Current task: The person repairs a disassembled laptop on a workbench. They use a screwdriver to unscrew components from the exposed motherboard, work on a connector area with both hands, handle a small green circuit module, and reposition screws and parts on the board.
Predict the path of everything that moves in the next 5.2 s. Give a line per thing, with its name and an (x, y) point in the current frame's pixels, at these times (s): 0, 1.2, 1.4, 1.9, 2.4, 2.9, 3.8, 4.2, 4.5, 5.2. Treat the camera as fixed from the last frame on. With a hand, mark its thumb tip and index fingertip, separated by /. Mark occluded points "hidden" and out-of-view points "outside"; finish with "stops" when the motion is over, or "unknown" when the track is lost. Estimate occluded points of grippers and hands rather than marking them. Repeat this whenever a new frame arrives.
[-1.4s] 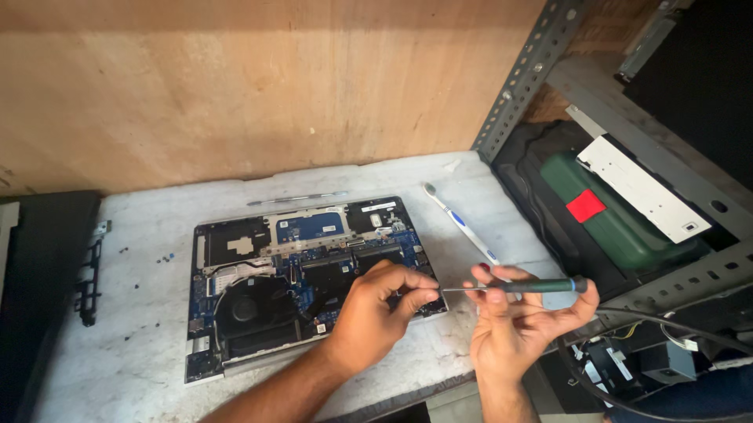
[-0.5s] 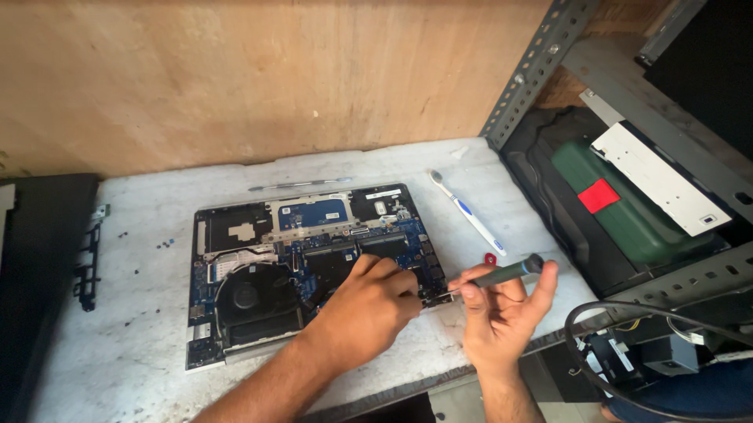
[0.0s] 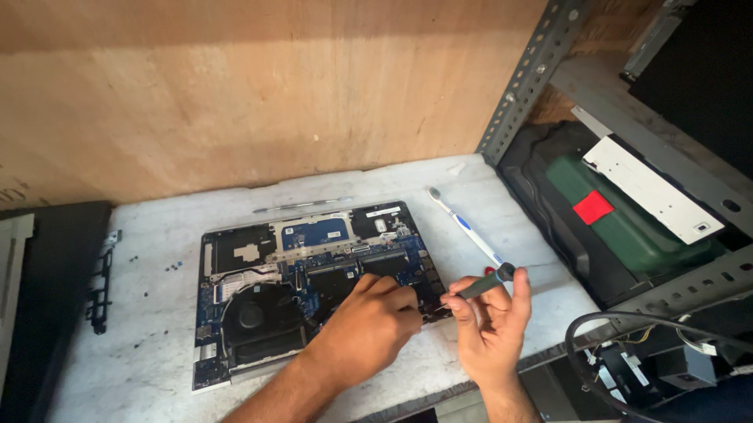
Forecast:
green-handled precision screwdriver: (479, 287) (457, 282) (469, 273) (449, 269) (460, 265) (465, 263) (477, 260) (479, 250) (476, 252) (469, 262)
left hand: (408, 334)/(405, 337) (432, 332)/(411, 329) (438, 312)/(417, 314) (446, 295)/(433, 248) (451, 297)/(439, 249) (460, 294)/(449, 257) (460, 291)/(456, 272) (462, 289)/(460, 273) (464, 290)/(458, 279) (457, 295)/(457, 277)
right hand: (455, 303)/(523, 270) (460, 299)/(481, 266) (454, 291)/(491, 247) (457, 283)/(465, 252) (458, 278)/(479, 252) (459, 276)/(482, 254) (468, 276)/(499, 263) (471, 268)/(498, 254) (469, 267)/(495, 250) (457, 270)/(488, 252)

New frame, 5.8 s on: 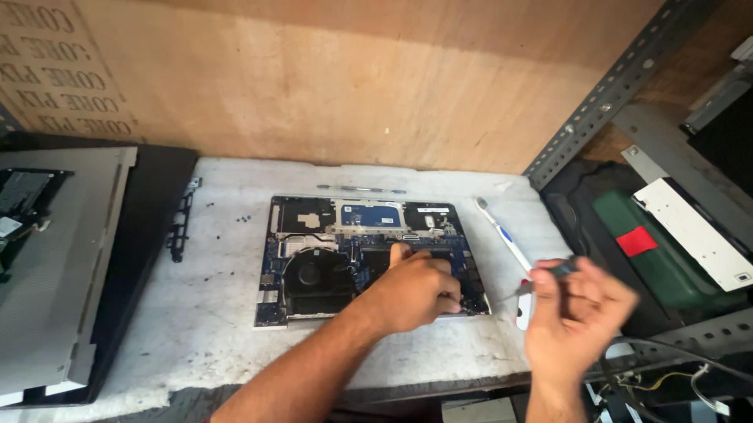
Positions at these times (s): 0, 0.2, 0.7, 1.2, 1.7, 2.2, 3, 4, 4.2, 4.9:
green-handled precision screwdriver: (551, 274) (574, 281) (499, 316) (498, 302) (498, 301) (493, 303) (491, 295) stops
left hand: (453, 311)/(447, 311) (456, 300)/(454, 302) (469, 297)/(472, 293) (463, 294)/(469, 292) (462, 303)/(474, 295) (458, 307)/(450, 304) (457, 306)/(451, 307) (458, 296)/(453, 294) (453, 296)/(455, 297) (431, 229)/(434, 220)
right hand: (541, 273)/(587, 266) (555, 279)/(586, 262) (472, 323)/(468, 315) (475, 308)/(473, 303) (476, 299)/(489, 299) (475, 307)/(479, 305) (463, 312)/(471, 299) (464, 309)/(478, 303) (465, 306)/(481, 304) (478, 291)/(486, 294)

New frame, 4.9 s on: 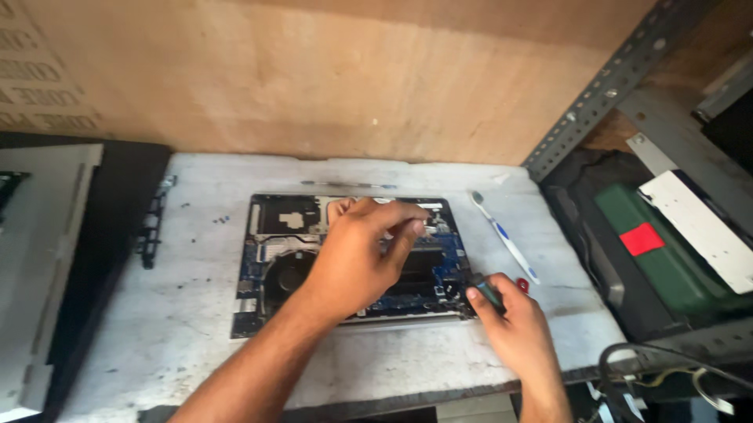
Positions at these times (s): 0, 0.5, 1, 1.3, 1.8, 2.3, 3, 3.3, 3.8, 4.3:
green-handled precision screwdriver: (489, 294) (508, 244) (467, 204) (462, 202) (468, 212) hidden hidden hidden hidden hidden
left hand: (418, 231)/(422, 222) (287, 193)/(285, 175) (264, 219)/(253, 210) (247, 222)/(240, 208) (276, 203)/(271, 192) (378, 249)/(380, 247) (397, 263)/(403, 240) (399, 266)/(411, 239) (397, 263)/(414, 241) (384, 253)/(398, 239)
right hand: (472, 291)/(481, 294) (488, 244)/(502, 253) (452, 206)/(467, 226) (447, 204)/(454, 223) (459, 221)/(469, 205) (416, 229)/(404, 225) (419, 240)/(411, 236) (422, 234)/(416, 230) (421, 234)/(417, 231) (421, 242)/(411, 236)

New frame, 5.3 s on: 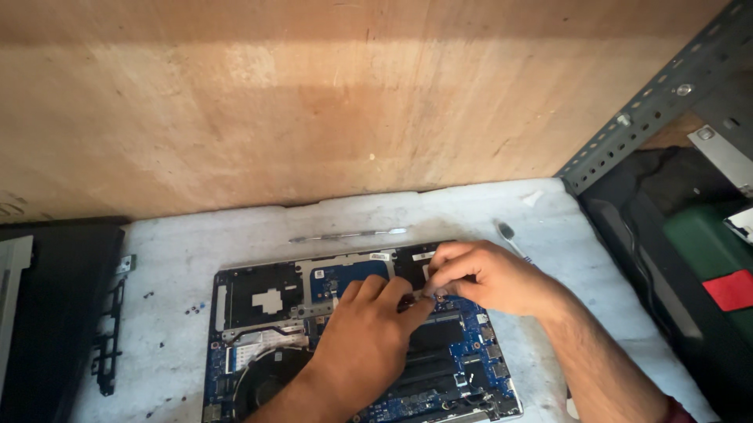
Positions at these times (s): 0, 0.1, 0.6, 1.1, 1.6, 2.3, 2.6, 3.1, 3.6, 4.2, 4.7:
left hand: (401, 330)/(428, 305) (400, 328)/(427, 303) (399, 326)/(419, 303) (406, 322)/(419, 305) (411, 321)/(420, 305) (412, 322)/(417, 306) (411, 321)/(418, 306) (413, 322)/(420, 304) (411, 327)/(433, 297) (414, 325)/(421, 305) (414, 321)/(418, 307)
right hand: (456, 293)/(431, 291) (458, 292)/(431, 293) (451, 294)/(431, 296) (453, 291)/(434, 296) (451, 291)/(432, 293) (443, 294)/(432, 292) (443, 294)/(435, 295) (441, 295)/(435, 294) (443, 293)/(437, 291) (441, 289)/(432, 288) (457, 288)/(434, 296)

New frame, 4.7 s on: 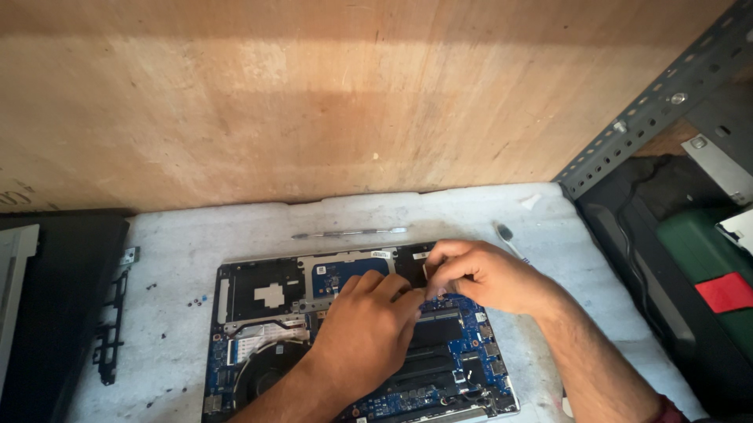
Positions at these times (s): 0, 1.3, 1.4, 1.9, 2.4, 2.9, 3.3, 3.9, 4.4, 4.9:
left hand: (413, 318)/(418, 304) (414, 322)/(422, 299) (415, 321)/(420, 302) (415, 321)/(423, 299) (410, 323)/(423, 302) (407, 325)/(427, 294) (412, 323)/(428, 294) (413, 324)/(426, 298) (418, 323)/(436, 300) (418, 321)/(435, 298)
right hand: (456, 287)/(434, 295) (452, 290)/(427, 291) (453, 290)/(430, 292) (450, 290)/(431, 289) (445, 292)/(431, 290) (443, 292)/(433, 289) (440, 290)/(432, 288) (438, 286)/(430, 283) (439, 284)/(429, 281) (437, 280)/(427, 277)

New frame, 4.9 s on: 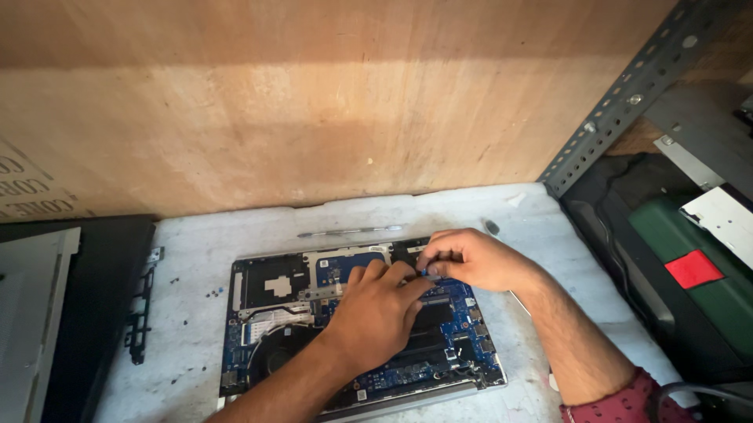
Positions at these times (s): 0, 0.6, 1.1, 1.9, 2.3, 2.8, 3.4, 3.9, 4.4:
left hand: (413, 308)/(428, 286) (401, 297)/(412, 288) (406, 298)/(410, 291) (408, 300)/(410, 293) (409, 300)/(411, 294) (408, 302)/(410, 294) (409, 302)/(411, 294) (408, 301)/(411, 293) (409, 307)/(419, 290)

